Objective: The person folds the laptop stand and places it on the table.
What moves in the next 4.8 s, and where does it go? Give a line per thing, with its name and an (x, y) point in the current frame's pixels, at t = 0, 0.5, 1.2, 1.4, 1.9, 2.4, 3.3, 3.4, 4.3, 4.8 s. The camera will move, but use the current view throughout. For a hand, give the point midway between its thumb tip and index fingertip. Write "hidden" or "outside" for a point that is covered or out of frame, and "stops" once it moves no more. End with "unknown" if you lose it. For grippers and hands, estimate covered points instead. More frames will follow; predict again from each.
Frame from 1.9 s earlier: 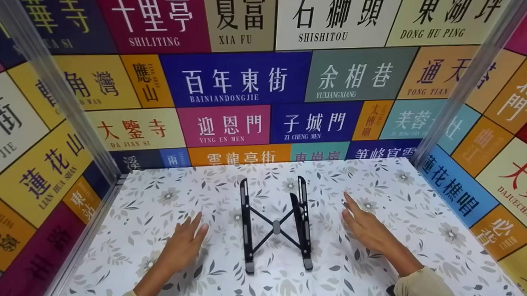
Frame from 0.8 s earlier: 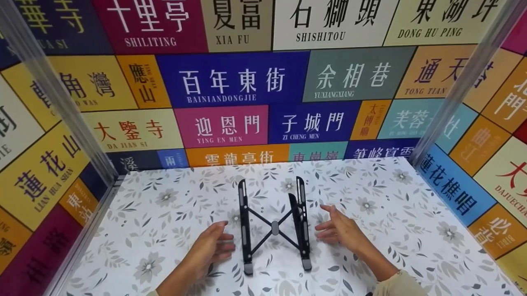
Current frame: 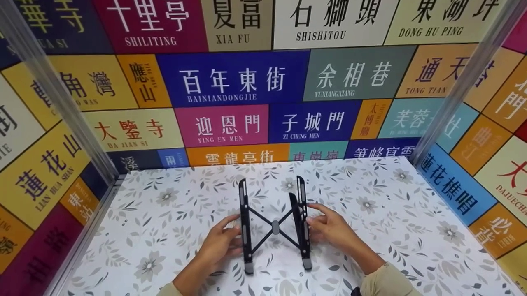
left hand: (244, 216) (248, 215) (251, 216) (252, 217) (252, 218) (253, 219) (258, 221) (258, 221) (263, 221) (267, 223)
right hand: (311, 208) (309, 210) (306, 214) (307, 214) (307, 217) (305, 219) (303, 222) stops

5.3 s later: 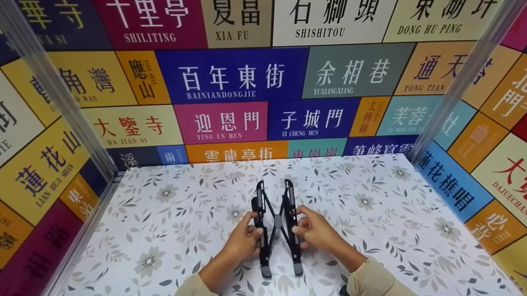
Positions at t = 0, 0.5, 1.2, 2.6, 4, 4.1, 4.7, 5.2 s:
left hand: (268, 218) (271, 219) (275, 218) (281, 219) (277, 219) (275, 221) (282, 233) (281, 233)
right hand: (296, 220) (295, 220) (293, 221) (289, 222) (285, 222) (284, 221) (281, 179) (270, 179)

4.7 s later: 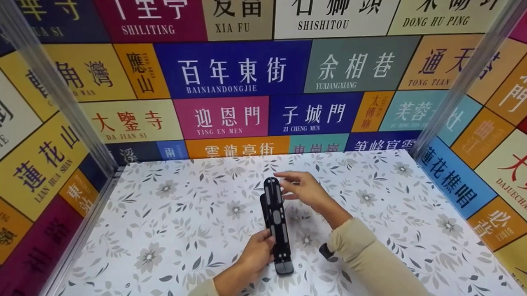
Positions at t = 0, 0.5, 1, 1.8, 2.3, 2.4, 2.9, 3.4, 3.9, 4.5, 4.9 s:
black folding laptop stand: (277, 220) (276, 220) (277, 219) (276, 221) (274, 223) (274, 222) (272, 223) (271, 224) (269, 223) (267, 223) (264, 223)
left hand: (283, 230) (282, 229) (282, 228) (282, 231) (280, 232) (280, 232) (277, 232) (273, 231) (270, 230) (266, 228) (263, 226)
right hand: (282, 175) (271, 175) (274, 176) (276, 178) (277, 179) (278, 179) (279, 179) (281, 179) stops

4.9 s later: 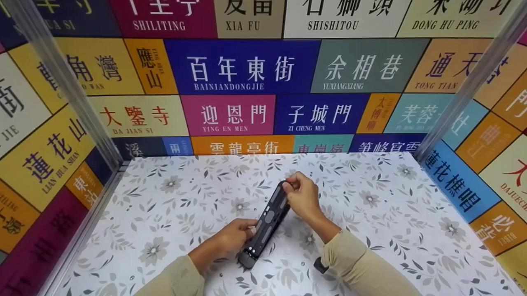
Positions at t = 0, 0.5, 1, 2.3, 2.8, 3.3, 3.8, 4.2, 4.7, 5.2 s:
left hand: (267, 223) (262, 219) (262, 220) (242, 253) (241, 248) (242, 247) (239, 244) (237, 236) (235, 226) (233, 213)
right hand: (289, 179) (289, 181) (290, 181) (290, 206) (290, 205) (293, 208) (296, 211) (297, 214) (299, 220) (300, 222)

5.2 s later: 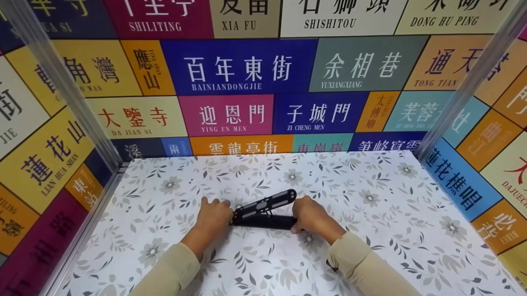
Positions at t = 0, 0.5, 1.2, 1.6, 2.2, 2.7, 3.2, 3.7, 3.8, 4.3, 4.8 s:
black folding laptop stand: (263, 211) (263, 211) (264, 210) (264, 211) (264, 211) (266, 210) (269, 211) (269, 212) (269, 212) (271, 214) (272, 216)
left hand: (232, 214) (232, 208) (243, 210) (248, 212) (251, 209) (254, 208) (254, 204) (257, 200) (258, 198) (263, 196) (267, 196)
right hand: (299, 222) (299, 226) (301, 225) (303, 223) (302, 223) (302, 228) (302, 236) (299, 242) (297, 244) (292, 248) (286, 250)

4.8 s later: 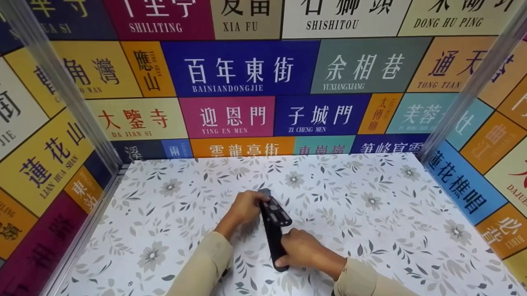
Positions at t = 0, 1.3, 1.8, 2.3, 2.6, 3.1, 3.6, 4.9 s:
left hand: (268, 199) (271, 200) (270, 200) (268, 220) (270, 219) (270, 204) (270, 203) (273, 219)
right hand: (288, 254) (285, 258) (286, 258) (290, 211) (290, 210) (286, 199) (282, 202) (281, 217)

